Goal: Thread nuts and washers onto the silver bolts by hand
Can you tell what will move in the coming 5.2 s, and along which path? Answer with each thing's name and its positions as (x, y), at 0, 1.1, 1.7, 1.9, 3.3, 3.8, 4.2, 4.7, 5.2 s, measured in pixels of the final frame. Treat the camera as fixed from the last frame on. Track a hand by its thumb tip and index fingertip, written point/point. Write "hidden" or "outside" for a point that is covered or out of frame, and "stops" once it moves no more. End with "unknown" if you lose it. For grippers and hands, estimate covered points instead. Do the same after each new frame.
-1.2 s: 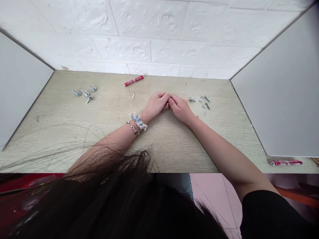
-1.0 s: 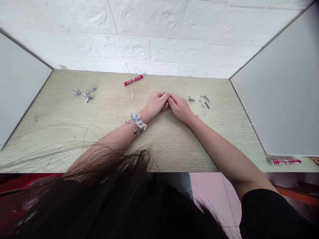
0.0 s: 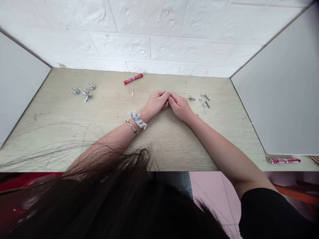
right hand: (167, 96)/(168, 104) (167, 96)/(168, 103) (167, 95)/(168, 103) (167, 95)/(168, 103) (169, 95)/(170, 106) (166, 98)/(166, 96) (168, 94)/(169, 103) (167, 100)/(166, 97) (166, 99)/(167, 97)

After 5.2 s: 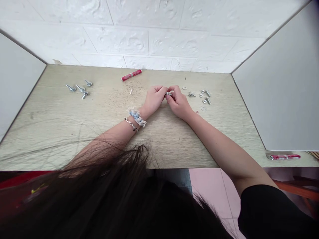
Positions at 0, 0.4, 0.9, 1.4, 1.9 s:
right hand: (165, 96)/(166, 94) (165, 97)/(165, 96) (166, 92)/(169, 102) (165, 96)/(165, 98) (166, 97)/(164, 95)

